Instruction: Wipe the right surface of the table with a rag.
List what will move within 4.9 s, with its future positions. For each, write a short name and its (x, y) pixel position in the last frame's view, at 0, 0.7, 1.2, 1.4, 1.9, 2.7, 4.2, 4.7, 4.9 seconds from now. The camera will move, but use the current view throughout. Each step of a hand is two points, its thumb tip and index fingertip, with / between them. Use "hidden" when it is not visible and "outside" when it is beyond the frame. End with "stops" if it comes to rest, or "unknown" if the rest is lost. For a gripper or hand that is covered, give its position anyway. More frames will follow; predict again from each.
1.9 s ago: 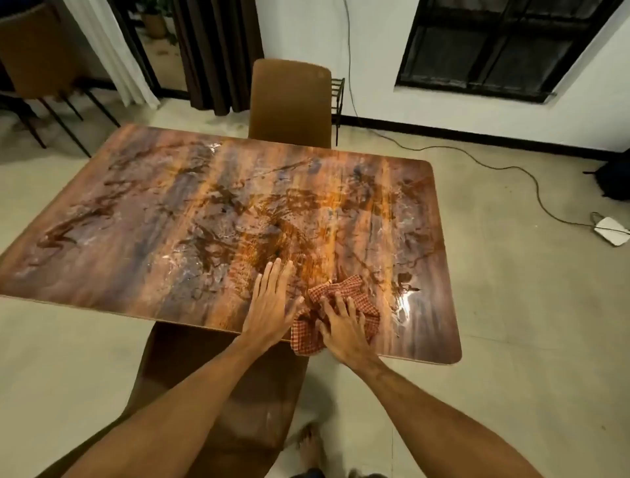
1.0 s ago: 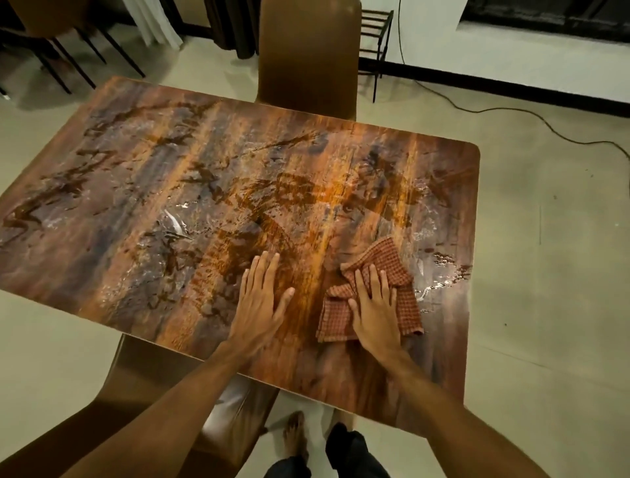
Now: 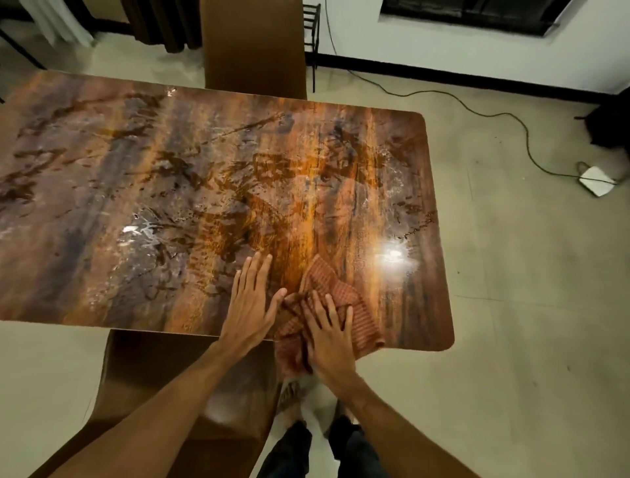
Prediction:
red checkered rag: (323, 315) (413, 295) (375, 245) (408, 212) (369, 195) (312, 154) (399, 145) (397, 137) (344, 158)
left hand: (282, 288)/(267, 257) (319, 271)/(306, 240) (341, 226)/(322, 200) (350, 200)/(329, 178) (325, 192)/(306, 171) (255, 138)/(239, 119) (362, 125)/(348, 105) (347, 129)/(332, 110) (316, 130)/(302, 111)
right hand: (298, 334)/(306, 301) (384, 288)/(395, 267) (351, 250)/(349, 225) (391, 213)/(395, 193) (347, 203)/(347, 181) (290, 155)/(295, 135) (384, 147)/(386, 129) (385, 134)/(391, 119) (335, 161)/(329, 145)

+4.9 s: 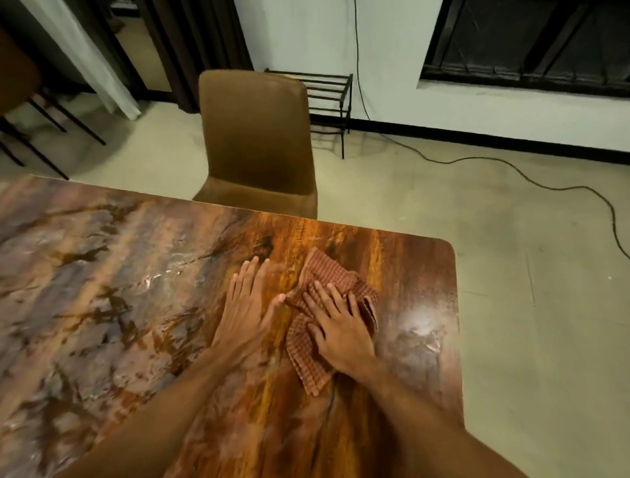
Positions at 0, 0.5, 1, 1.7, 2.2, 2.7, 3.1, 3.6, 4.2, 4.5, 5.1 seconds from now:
red checkered rag: (328, 315) (257, 244) (167, 317) (344, 417) (248, 399) (373, 390) (413, 397) (432, 411) outside (259, 469) outside
left hand: (281, 292)/(267, 259) (157, 280)/(146, 253) (108, 306)/(94, 278) (216, 440)/(204, 384) (222, 400)/(212, 348) (309, 345)/(298, 302) (363, 363)/(341, 318) (383, 422)/(352, 372) outside outside outside
right hand: (312, 322)/(310, 292) (232, 243)/(239, 220) (140, 341)/(136, 307) (311, 420)/(320, 378) (216, 423)/(210, 381) (351, 392)/(353, 355) (393, 399)/(389, 361) (417, 429)/(402, 387) outside/(303, 451) (218, 472)/(233, 425) outside

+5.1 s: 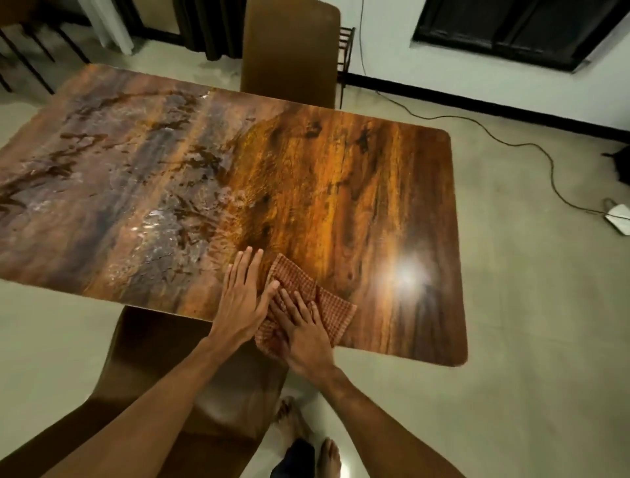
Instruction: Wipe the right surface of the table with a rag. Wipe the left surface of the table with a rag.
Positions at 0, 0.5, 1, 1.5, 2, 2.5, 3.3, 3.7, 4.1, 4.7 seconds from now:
red checkered rag: (300, 310) (410, 335) (435, 287) (437, 291) (344, 291) (179, 278) (207, 256) (167, 283) (86, 232) (14, 191)
left hand: (273, 281)/(258, 251) (350, 334)/(337, 293) (361, 280)/(350, 247) (366, 270)/(354, 237) (272, 275)/(255, 242) (96, 279)/(98, 245) (62, 248)/(64, 215) (18, 220)/(33, 194) outside outside
right hand: (277, 329)/(274, 297) (392, 343)/(396, 315) (416, 283)/(424, 263) (422, 288)/(435, 269) (313, 293)/(321, 269) (154, 283)/(163, 255) (177, 255)/(204, 229) (154, 266)/(186, 255) (65, 230)/(89, 210) outside

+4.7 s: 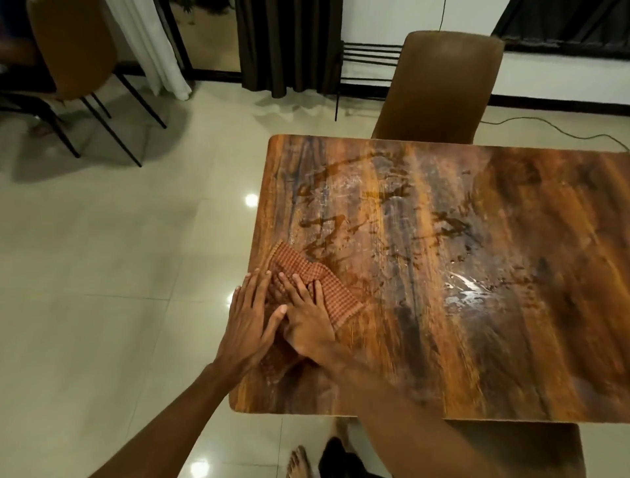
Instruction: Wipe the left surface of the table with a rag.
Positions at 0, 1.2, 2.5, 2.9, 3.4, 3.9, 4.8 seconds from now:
red checkered rag: (303, 304) (432, 271) (398, 380) (320, 386) (270, 369) (275, 395) (426, 352)
left hand: (282, 304)/(268, 271) (395, 241)/(394, 216) (388, 347)/(396, 309) (324, 334)/(332, 298) (257, 322)/(272, 288) (248, 316)/(269, 285) (370, 300)/(378, 269)
right hand: (280, 318)/(275, 284) (404, 263)/(418, 244) (372, 373)/(389, 344) (283, 388)/(304, 351) (244, 376)/(265, 348) (246, 399)/(275, 377) (408, 331)/(429, 316)

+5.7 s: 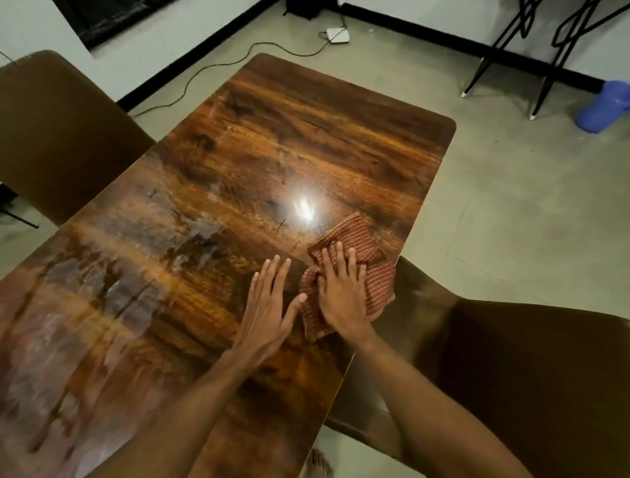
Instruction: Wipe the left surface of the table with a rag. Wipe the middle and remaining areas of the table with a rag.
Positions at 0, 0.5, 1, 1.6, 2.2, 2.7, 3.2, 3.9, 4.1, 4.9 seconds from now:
red checkered rag: (346, 276) (360, 268) (326, 327) (145, 392) (41, 393) outside outside outside outside (70, 361)
left hand: (302, 293)/(287, 259) (316, 269)/(300, 237) (241, 312)/(233, 275) (31, 400)/(39, 349) outside outside outside outside outside outside/(12, 291)
right hand: (320, 274)/(327, 248) (344, 271)/(347, 247) (299, 332)/(303, 301) (109, 391)/(126, 353) (4, 399)/(26, 358) outside outside outside outside (41, 348)/(65, 316)

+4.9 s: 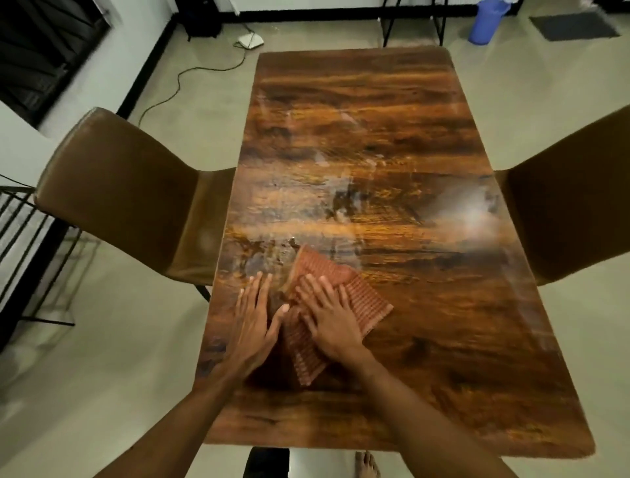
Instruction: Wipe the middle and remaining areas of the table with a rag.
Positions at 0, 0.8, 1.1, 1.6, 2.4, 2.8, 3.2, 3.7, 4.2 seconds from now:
red checkered rag: (331, 309) (283, 205) (283, 232) (293, 175) (339, 129) (323, 150) (318, 189) (340, 224) (318, 190)
left hand: (283, 304)/(268, 273) (231, 199)/(224, 179) (241, 201)/(235, 178) (236, 156)/(235, 140) (243, 98)/(246, 84) (266, 117)/(271, 102) (291, 156)/(294, 135) (302, 189)/(303, 167) (260, 184)/(256, 163)
right hand: (303, 313)/(300, 285) (265, 204)/(269, 185) (260, 231)/(264, 209) (275, 170)/(285, 154) (329, 120)/(344, 110) (314, 144)/(325, 130) (306, 182)/(313, 164) (325, 217)/(333, 198) (302, 188)/(307, 170)

